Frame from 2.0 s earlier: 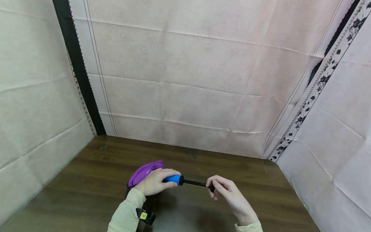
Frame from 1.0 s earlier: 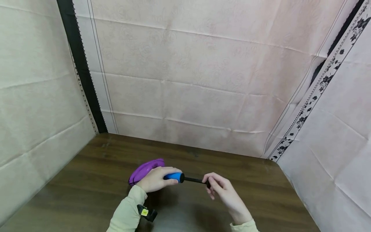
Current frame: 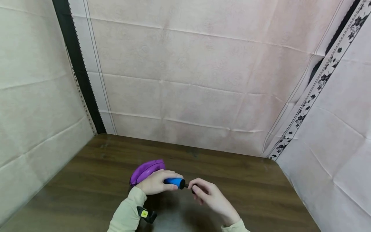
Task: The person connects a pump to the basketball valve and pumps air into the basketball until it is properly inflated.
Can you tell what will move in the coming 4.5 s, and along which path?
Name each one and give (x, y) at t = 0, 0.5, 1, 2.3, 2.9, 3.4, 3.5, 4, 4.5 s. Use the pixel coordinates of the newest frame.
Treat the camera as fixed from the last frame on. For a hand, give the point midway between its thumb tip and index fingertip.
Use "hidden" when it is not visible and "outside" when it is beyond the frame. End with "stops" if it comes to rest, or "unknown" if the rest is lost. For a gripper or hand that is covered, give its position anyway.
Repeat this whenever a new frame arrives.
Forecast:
left hand: (180, 184) (179, 179) (185, 187) (179, 180) (187, 188) (181, 180) (183, 182) (186, 187) (180, 179)
right hand: (189, 188) (198, 184) (191, 192) (201, 186) (191, 188) (212, 183) (207, 184) (191, 189) (209, 186)

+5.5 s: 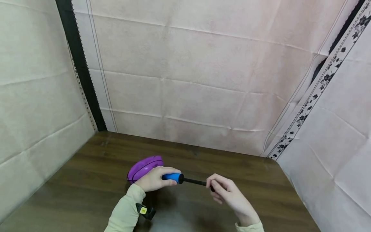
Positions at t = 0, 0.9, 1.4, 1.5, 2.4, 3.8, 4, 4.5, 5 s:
blue and black hand pump: (174, 178) (181, 185) (178, 180) (180, 181) (176, 179) (177, 183) (178, 185) (171, 177) (180, 185)
left hand: (179, 178) (187, 187) (183, 181) (185, 183) (180, 180) (182, 183) (183, 185) (176, 177) (184, 186)
right hand: (206, 185) (192, 191) (210, 187) (207, 187) (213, 187) (190, 186) (187, 190) (204, 185) (189, 189)

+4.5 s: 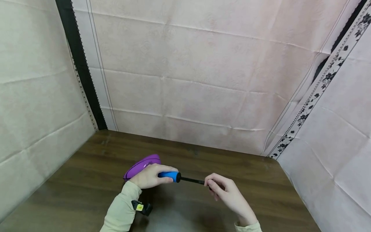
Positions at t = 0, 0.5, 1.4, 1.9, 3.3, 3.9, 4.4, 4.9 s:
blue and black hand pump: (171, 176) (180, 184) (173, 179) (182, 187) (179, 187) (169, 178) (178, 186) (170, 178)
left hand: (176, 177) (184, 185) (177, 178) (186, 188) (183, 187) (174, 178) (182, 186) (174, 178)
right hand: (203, 184) (189, 188) (208, 189) (190, 193) (188, 196) (202, 196) (188, 194) (206, 197)

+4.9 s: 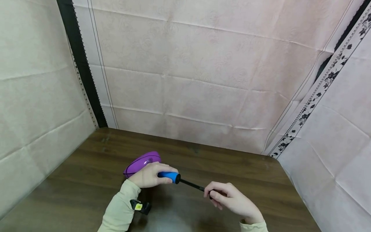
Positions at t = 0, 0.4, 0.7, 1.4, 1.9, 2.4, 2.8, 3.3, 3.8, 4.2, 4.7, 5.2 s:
blue and black hand pump: (170, 177) (173, 179) (180, 185) (179, 187) (173, 180) (182, 188) (178, 184) (174, 178) (179, 186) (172, 180) (177, 179) (178, 185)
purple basketball: (143, 166) (145, 167) (149, 169) (147, 169) (144, 166) (149, 169) (146, 169) (144, 166) (147, 168) (143, 166) (145, 168) (145, 168)
left hand: (175, 177) (178, 179) (184, 185) (182, 187) (177, 181) (185, 190) (181, 184) (179, 178) (182, 186) (177, 180) (182, 179) (182, 185)
right hand: (206, 196) (198, 192) (189, 193) (194, 202) (200, 202) (191, 201) (200, 200) (198, 191) (189, 196) (204, 199) (198, 187) (192, 192)

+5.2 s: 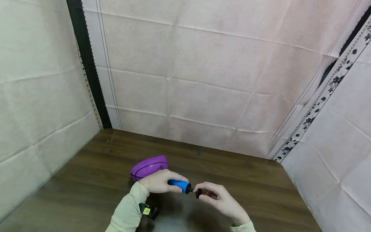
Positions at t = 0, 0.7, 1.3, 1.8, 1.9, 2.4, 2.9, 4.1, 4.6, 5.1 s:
blue and black hand pump: (181, 186) (175, 180) (182, 185) (178, 189) (179, 189) (173, 179) (178, 182) (180, 184) (178, 188) (175, 182)
left hand: (185, 187) (180, 180) (186, 186) (182, 190) (183, 190) (177, 180) (182, 182) (184, 184) (182, 188) (178, 183)
right hand: (196, 193) (216, 194) (199, 191) (191, 203) (193, 204) (213, 197) (197, 190) (194, 193) (188, 200) (205, 202)

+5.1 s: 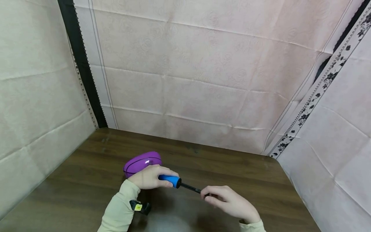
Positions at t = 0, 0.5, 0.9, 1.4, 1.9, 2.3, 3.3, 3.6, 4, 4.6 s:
blue and black hand pump: (172, 181) (173, 180) (176, 185) (172, 179) (179, 184) (178, 188) (179, 185) (174, 179) (170, 175) (184, 185)
purple basketball: (143, 166) (143, 166) (146, 167) (142, 165) (147, 168) (146, 168) (148, 168) (144, 166) (142, 165) (153, 170)
left hand: (175, 181) (178, 180) (180, 185) (176, 180) (182, 185) (182, 187) (184, 185) (178, 179) (176, 175) (187, 185)
right hand: (201, 200) (194, 193) (186, 197) (207, 195) (188, 193) (193, 200) (188, 192) (200, 193) (200, 190) (192, 190)

